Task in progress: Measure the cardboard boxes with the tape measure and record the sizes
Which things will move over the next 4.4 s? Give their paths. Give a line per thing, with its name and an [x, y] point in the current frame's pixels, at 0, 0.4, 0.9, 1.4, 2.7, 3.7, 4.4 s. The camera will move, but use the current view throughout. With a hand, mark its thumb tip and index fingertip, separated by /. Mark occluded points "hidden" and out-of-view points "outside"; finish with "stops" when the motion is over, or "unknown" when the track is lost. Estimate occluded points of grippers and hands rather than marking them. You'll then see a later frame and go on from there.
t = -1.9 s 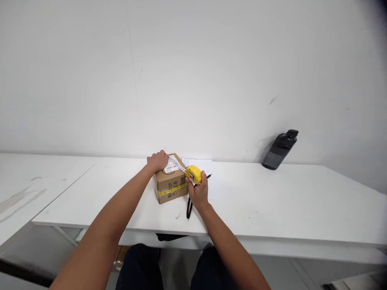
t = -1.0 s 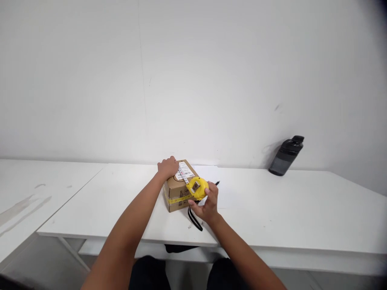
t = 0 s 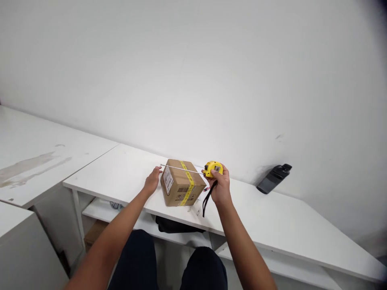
cardboard box with yellow tape: [184, 182] [182, 185] [186, 186] [208, 196] [228, 207] [222, 200] [225, 204]
yellow tape measure: [213, 170] [212, 176] [214, 182] [244, 206] [269, 210] [264, 202] [253, 203]
right hand: [213, 170]/[219, 165] [207, 173]/[218, 170] [213, 180]/[212, 178] [247, 204]/[244, 201] [262, 209]/[273, 204] [254, 200]/[269, 197] [246, 204]/[252, 192]

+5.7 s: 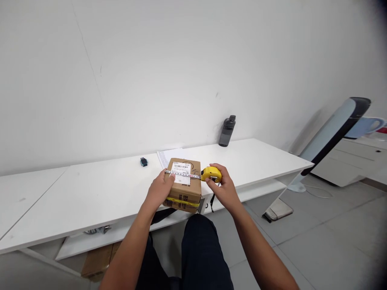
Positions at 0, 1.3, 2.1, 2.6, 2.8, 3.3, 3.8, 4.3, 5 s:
cardboard box with yellow tape: [183, 184] [185, 187] [189, 188] [188, 187] [183, 186] [161, 190] [160, 190] [163, 190] [163, 189]
yellow tape measure: [211, 175] [201, 174] [207, 187] [203, 191] [214, 185] [189, 189] [172, 185] [185, 188] [185, 187]
left hand: [174, 174]/[169, 169] [184, 157]/[177, 158] [191, 159]/[184, 159] [187, 151]/[183, 163] [177, 149]/[177, 164] [139, 158]/[149, 170] [144, 170]/[148, 172] [150, 171]/[146, 176] [145, 168]/[143, 175]
right hand: [207, 178]/[209, 166] [200, 175]/[201, 163] [210, 188]/[213, 176] [206, 192]/[212, 180] [216, 187]/[229, 171] [195, 192]/[195, 176] [183, 188]/[179, 172] [191, 191]/[189, 174] [191, 192]/[189, 175]

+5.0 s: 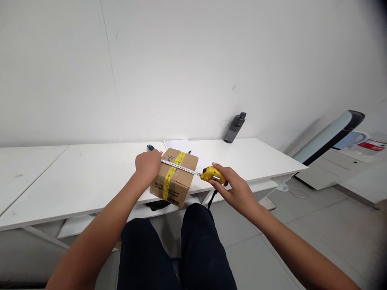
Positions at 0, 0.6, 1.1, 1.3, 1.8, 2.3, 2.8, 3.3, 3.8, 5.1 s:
cardboard box with yellow tape: [174, 176] [173, 176] [122, 172] [112, 169] stops
yellow tape measure: [213, 176] [204, 172] [218, 160] [207, 158] stops
red and black pen: [189, 152] [189, 152] [189, 152] [189, 152] [181, 153] [181, 146] [185, 150] [183, 153] stops
left hand: [160, 154]/[155, 161] [161, 155]/[156, 161] [106, 177]/[104, 173] [91, 192]/[85, 185] [176, 164]/[173, 159] [161, 153]/[152, 149] [168, 157]/[164, 152] [168, 160]/[170, 158] stops
right hand: [212, 181]/[211, 164] [204, 179]/[204, 162] [215, 159]/[218, 156] [209, 154]/[213, 157] [182, 155]/[179, 156] [183, 153]/[181, 154] [175, 152]/[175, 161] [172, 158]/[177, 165] stops

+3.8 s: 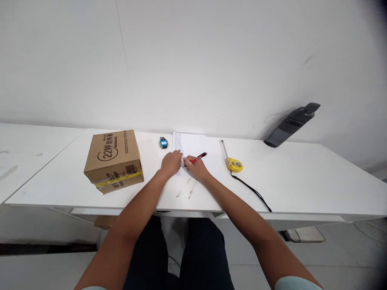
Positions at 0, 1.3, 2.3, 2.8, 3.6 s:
red and black pen: [196, 160] [196, 160] [196, 160] [184, 153] [184, 152]
right hand: [184, 158]/[189, 167] [184, 158]/[191, 166] [201, 157]/[199, 150] [194, 156]/[196, 154] [219, 151]/[222, 148]

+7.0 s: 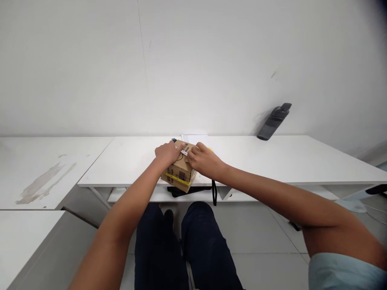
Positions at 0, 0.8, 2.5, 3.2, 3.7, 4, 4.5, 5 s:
cardboard box with yellow tape: [180, 167] [185, 167] [185, 164] [187, 164] stops
yellow tape measure: [208, 151] [208, 160] [209, 147] [212, 146] [214, 146] [214, 145] [215, 145] [217, 147]
right hand: [192, 159]/[192, 160] [205, 163]/[206, 150] [211, 151]/[209, 139] [214, 149]/[213, 137] [217, 150]/[216, 139] [218, 149]/[216, 138] [219, 149]/[217, 139] [220, 150]/[219, 140]

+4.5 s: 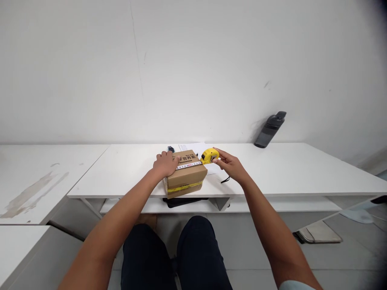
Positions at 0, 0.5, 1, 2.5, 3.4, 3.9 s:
cardboard box with yellow tape: [184, 173] [185, 173] [184, 173] [162, 172] [158, 178] [159, 177]
yellow tape measure: [210, 155] [212, 157] [211, 156] [198, 190] [185, 171] [180, 169]
left hand: [179, 156]/[173, 155] [179, 156]/[173, 155] [179, 156]/[173, 156] [148, 167]/[147, 174] [144, 161]/[146, 163] [145, 161]/[146, 163]
right hand: [213, 159]/[212, 148] [215, 161]/[213, 150] [213, 161]/[212, 148] [199, 195]/[205, 183] [185, 177]/[186, 162] [181, 173]/[183, 158]

